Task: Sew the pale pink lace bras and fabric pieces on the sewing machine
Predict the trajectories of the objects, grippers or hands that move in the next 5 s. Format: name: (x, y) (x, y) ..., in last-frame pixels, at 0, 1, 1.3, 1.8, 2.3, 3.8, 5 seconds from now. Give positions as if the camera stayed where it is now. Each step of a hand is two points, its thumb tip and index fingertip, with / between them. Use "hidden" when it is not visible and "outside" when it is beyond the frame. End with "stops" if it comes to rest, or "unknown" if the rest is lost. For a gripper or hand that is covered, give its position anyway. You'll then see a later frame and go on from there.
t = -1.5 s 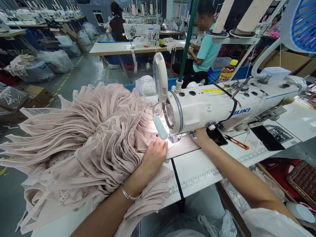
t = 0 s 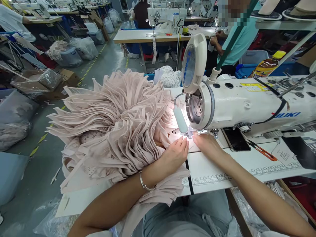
bundle of pale pink lace bras: (121, 130) (118, 130) (117, 129) (121, 130) (120, 130) (119, 130) (116, 126)
left hand: (183, 148)/(187, 141) (185, 150)/(192, 144) (184, 147)/(185, 148) (190, 150)/(192, 142) (189, 148)/(192, 140) (180, 142)/(185, 143) (183, 142)/(187, 138)
right hand: (196, 138)/(193, 139) (194, 147)/(187, 139) (195, 142)/(189, 138) (198, 140)/(187, 136) stops

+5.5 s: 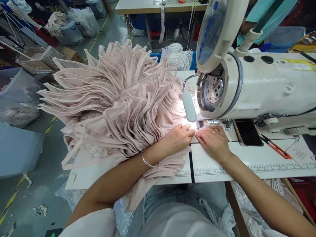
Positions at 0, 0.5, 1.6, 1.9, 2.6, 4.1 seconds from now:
bundle of pale pink lace bras: (118, 107) (118, 106) (117, 109) (115, 109) (117, 113) (118, 113)
left hand: (190, 135)/(187, 138) (190, 135)/(189, 137) (182, 133)/(191, 135) (184, 132)/(191, 131) (188, 130)/(187, 129) (188, 127)/(190, 120)
right hand: (198, 134)/(197, 137) (201, 131)/(199, 135) (205, 134)/(195, 134) (204, 133)/(194, 131) (205, 133)/(192, 125) (205, 131)/(192, 122)

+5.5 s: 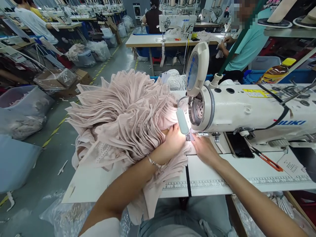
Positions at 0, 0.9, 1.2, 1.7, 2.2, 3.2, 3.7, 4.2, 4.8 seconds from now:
left hand: (182, 133)/(186, 131) (177, 151)/(182, 145) (179, 147)/(178, 150) (180, 146)/(179, 147) (179, 145)/(179, 147) (174, 145)/(173, 147) (187, 154)/(187, 150) (183, 150)/(186, 145) (183, 148)/(187, 144)
right hand: (193, 140)/(188, 135) (197, 146)/(198, 147) (212, 144)/(211, 147) (195, 145)/(192, 145) (191, 146)/(190, 147) (190, 147)/(185, 148) (199, 146)/(196, 147) (196, 142)/(195, 144) (195, 141)/(194, 142)

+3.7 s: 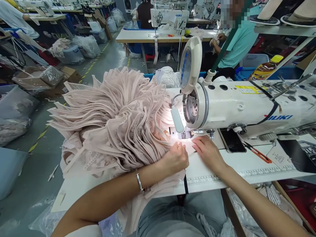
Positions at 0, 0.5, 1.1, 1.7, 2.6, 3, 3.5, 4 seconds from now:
left hand: (183, 152)/(183, 148) (179, 148)/(182, 143) (179, 146)/(183, 142) (183, 151)/(188, 142) (184, 148)/(185, 149) (185, 147)/(188, 142) (185, 147)/(188, 141) (184, 145)/(186, 141)
right hand: (195, 143)/(192, 145) (192, 140)/(191, 141) (191, 138)/(190, 140) (191, 139)/(190, 143) (193, 141)/(184, 137) (196, 141)/(184, 135) stops

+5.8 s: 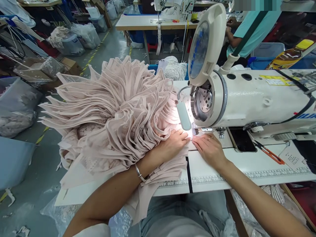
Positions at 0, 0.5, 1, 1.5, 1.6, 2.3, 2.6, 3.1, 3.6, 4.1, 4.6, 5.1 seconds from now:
left hand: (186, 141)/(186, 142) (185, 141)/(184, 143) (186, 140)/(184, 143) (184, 139)/(184, 140) (184, 140)/(185, 141) (182, 140)/(187, 140) (183, 138)/(187, 136) (184, 137)/(182, 141) (179, 138)/(180, 139) (178, 129)/(179, 130) (177, 131)/(179, 131) (183, 135)/(182, 140)
right hand: (194, 140)/(192, 141) (196, 137)/(192, 140) (201, 142)/(190, 139) (202, 140)/(191, 142) (202, 141)/(191, 142) (200, 141)/(190, 141) (201, 141)/(190, 139) (201, 140)/(189, 133) (201, 137)/(192, 130) (204, 138)/(193, 135) (203, 138)/(190, 130) (201, 137)/(189, 129)

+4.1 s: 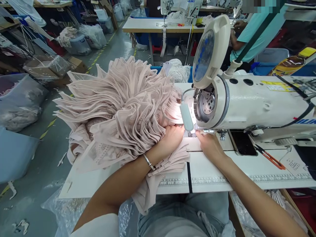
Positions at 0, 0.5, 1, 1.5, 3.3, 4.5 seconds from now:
left hand: (180, 130)/(181, 131) (179, 131)/(181, 132) (185, 135)/(184, 140) (185, 137)/(183, 142) (184, 147)/(191, 142) (187, 149)/(196, 143)
right hand: (205, 140)/(194, 136) (204, 140)/(192, 131) (202, 139)/(191, 130) (202, 139)/(191, 130) (211, 131)/(206, 131) (197, 141)/(196, 140)

